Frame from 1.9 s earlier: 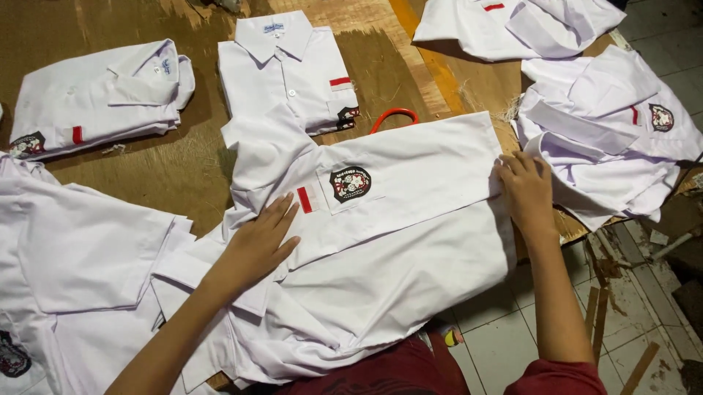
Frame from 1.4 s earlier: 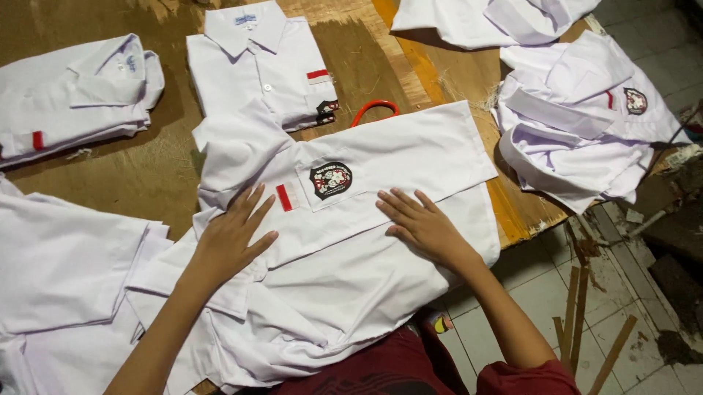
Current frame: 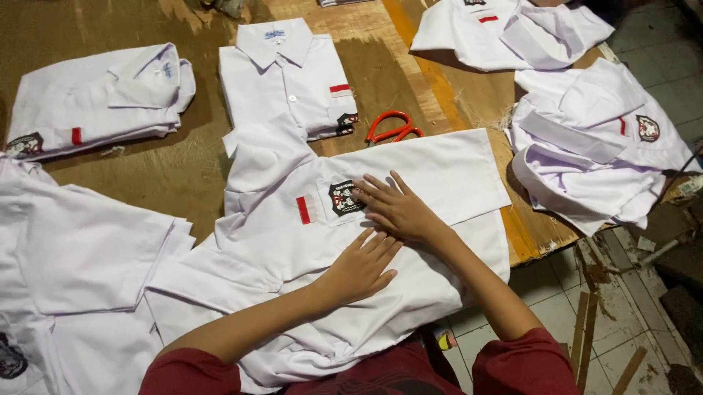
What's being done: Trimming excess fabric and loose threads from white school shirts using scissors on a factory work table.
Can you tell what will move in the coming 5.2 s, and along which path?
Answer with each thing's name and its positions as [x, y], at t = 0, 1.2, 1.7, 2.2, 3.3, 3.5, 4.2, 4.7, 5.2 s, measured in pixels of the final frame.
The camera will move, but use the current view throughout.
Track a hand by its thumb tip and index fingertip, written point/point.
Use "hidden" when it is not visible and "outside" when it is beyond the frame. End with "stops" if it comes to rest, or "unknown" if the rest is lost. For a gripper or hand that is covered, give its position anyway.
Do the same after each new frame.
left hand: [396, 273]/[403, 241] [228, 197]/[230, 193] [250, 189]/[252, 216] [261, 198]/[254, 204] [266, 206]/[258, 209] [266, 207]/[258, 209] [273, 208]/[266, 203] [292, 174]/[290, 175] [299, 179]/[296, 180]
right hand: [373, 203]/[362, 181] [319, 152]/[328, 154] [264, 198]/[262, 190] [280, 164]/[279, 167] [268, 194]/[259, 189] [264, 197]/[266, 199] [271, 192]/[275, 192] [374, 138]/[371, 133] [397, 148]/[382, 132]

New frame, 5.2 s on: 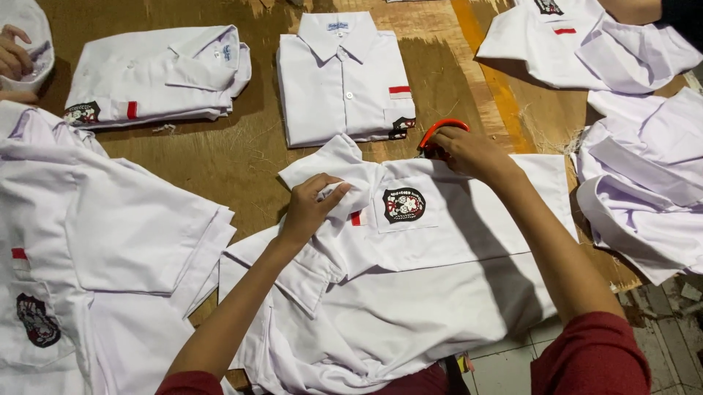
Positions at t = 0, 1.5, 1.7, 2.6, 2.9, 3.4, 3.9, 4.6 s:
red-handled scissors: [435, 138] [396, 197] [398, 198] [394, 200] [394, 199] [394, 199] [415, 181] [448, 113]
left hand: [348, 184]/[344, 185] [335, 182]/[333, 182] [335, 185]/[335, 185] [339, 190]/[338, 190] [342, 191]/[339, 194] [340, 191]/[334, 197] [344, 190]/[341, 189] [320, 180]/[329, 188]
right hand: [449, 161]/[434, 142] [390, 224]/[404, 190] [393, 215]/[409, 186] [399, 223]/[406, 195] [398, 220]/[406, 194] [403, 218]/[408, 193] [416, 201]/[428, 178] [448, 127]/[458, 113]

